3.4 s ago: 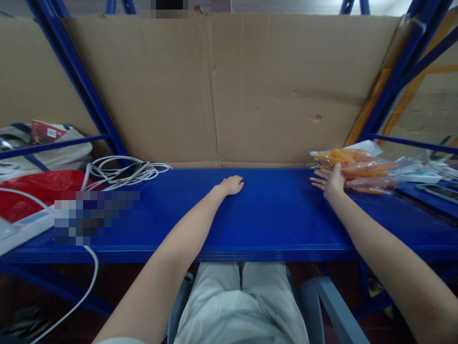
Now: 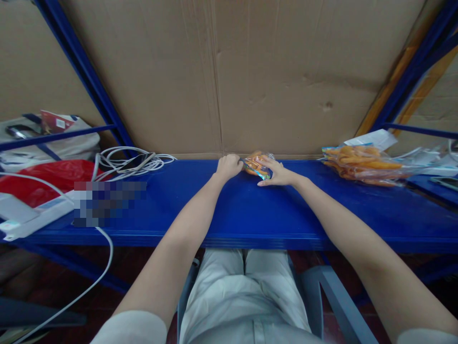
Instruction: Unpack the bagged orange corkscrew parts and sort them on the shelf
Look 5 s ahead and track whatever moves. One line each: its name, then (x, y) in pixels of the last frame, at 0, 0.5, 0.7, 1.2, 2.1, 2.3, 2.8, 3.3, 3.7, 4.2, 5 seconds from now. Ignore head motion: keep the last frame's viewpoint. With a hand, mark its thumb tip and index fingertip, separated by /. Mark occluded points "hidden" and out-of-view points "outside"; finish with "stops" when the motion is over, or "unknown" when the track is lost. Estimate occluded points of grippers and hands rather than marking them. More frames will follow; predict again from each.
clear plastic bag with colorful header: (258, 163) (256, 162) (257, 162) (259, 159) (264, 146) (268, 148) (269, 144) (270, 141) (267, 142) (269, 137) (262, 112)
bunch of orange corkscrew parts: (257, 163) (254, 162) (257, 162) (260, 160) (262, 155) (265, 156) (267, 153) (267, 154) (268, 155) (266, 160) (261, 168)
left hand: (238, 161)/(237, 164) (239, 162)/(237, 165) (249, 171)/(244, 160) (243, 160)/(247, 156) (254, 145)/(251, 145) (254, 146)/(252, 150) (255, 141)/(256, 145) (258, 146)/(255, 139) (265, 149)/(262, 155) (260, 136)/(258, 138) (237, 103)/(242, 105)
right hand: (256, 185)/(253, 159) (263, 168)/(253, 165) (271, 162)/(266, 161) (276, 154)/(272, 157) (276, 129)/(277, 138) (271, 142)/(274, 144) (275, 137)/(277, 135) (276, 130)/(277, 131) (274, 140)/(275, 140) (278, 126)/(278, 128) (280, 94)/(273, 106)

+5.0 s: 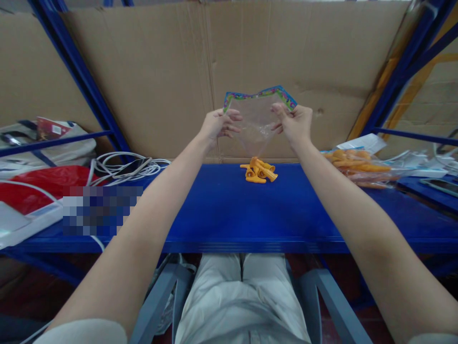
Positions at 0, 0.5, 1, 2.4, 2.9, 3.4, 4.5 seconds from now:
clear plastic bag with colorful header: (255, 118) (229, 154) (238, 166) (247, 157) (243, 154) (238, 151) (248, 156)
left hand: (232, 110)/(237, 112) (211, 154)/(207, 141) (227, 167)/(222, 146) (222, 156)/(224, 162) (218, 154)/(220, 160) (212, 152)/(215, 158) (234, 164)/(227, 145)
right hand: (272, 102)/(266, 113) (247, 165)/(235, 159) (257, 156)/(261, 158) (264, 146)/(265, 157) (259, 150)/(261, 158) (256, 149)/(257, 162) (263, 153)/(266, 143)

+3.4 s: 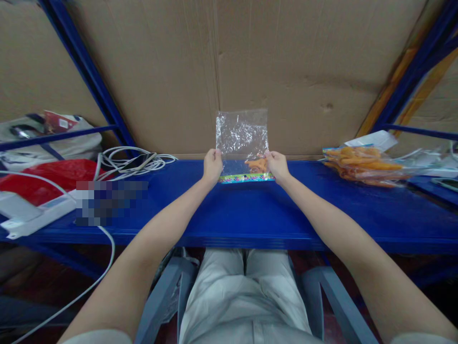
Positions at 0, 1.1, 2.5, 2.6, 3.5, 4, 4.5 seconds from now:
clear plastic bag with colorful header: (243, 147) (253, 152) (208, 160) (208, 161) (182, 165) (177, 165) (174, 165)
left hand: (218, 147)/(220, 154) (239, 160)/(232, 141) (200, 170)/(198, 155) (202, 170)/(198, 155) (197, 168)/(187, 164) (195, 169)/(187, 168) (191, 170)/(189, 170)
right hand: (262, 145)/(262, 158) (269, 150)/(272, 139) (259, 158)/(262, 141) (257, 159)/(260, 143) (251, 175)/(244, 169) stops

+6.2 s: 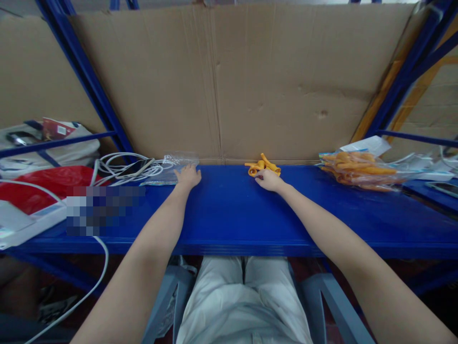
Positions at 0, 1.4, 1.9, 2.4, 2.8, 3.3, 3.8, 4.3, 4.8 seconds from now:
clear plastic bag with colorful header: (358, 163) (354, 162) (301, 153) (250, 165) (256, 167) (251, 158) (257, 158) (257, 160) (260, 153)
bunch of orange corkscrew parts: (356, 162) (354, 162) (302, 152) (244, 168) (251, 168) (249, 157) (256, 158) (258, 164) (259, 157)
left hand: (198, 170)/(196, 167) (199, 172)/(197, 167) (203, 171)/(202, 164) (230, 184)/(233, 163) (231, 183)/(236, 166) (234, 174)/(233, 174) (238, 165)/(242, 167) (247, 162)/(243, 157) (240, 151)/(242, 152)
right hand: (256, 178)/(252, 181) (332, 158)/(320, 160) (286, 142)/(278, 156) (253, 159)/(255, 177) (266, 152)/(265, 168) (263, 154)/(258, 160) (258, 161)/(255, 150) (264, 156)/(261, 159) (267, 144)/(271, 150)

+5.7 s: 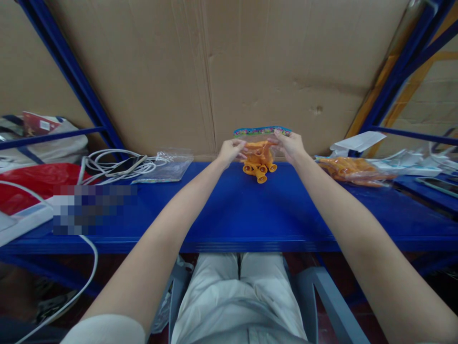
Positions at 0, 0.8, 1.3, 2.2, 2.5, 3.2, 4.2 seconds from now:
clear plastic bag with colorful header: (258, 144) (253, 129) (253, 121) (248, 122) (253, 104) (247, 141) (242, 155)
bunch of orange corkscrew parts: (258, 156) (256, 162) (255, 169) stops
left hand: (246, 141)/(247, 141) (241, 124)/(242, 124) (200, 105)/(219, 107) (224, 133)/(221, 119) (219, 126)/(226, 128) (231, 143)/(228, 148) (221, 134)/(225, 146)
right hand: (270, 129)/(273, 132) (268, 112)/(268, 117) (267, 103)/(264, 104) (274, 131)/(267, 146) (270, 136)/(267, 151) (261, 140)/(265, 145) (265, 143)/(270, 147)

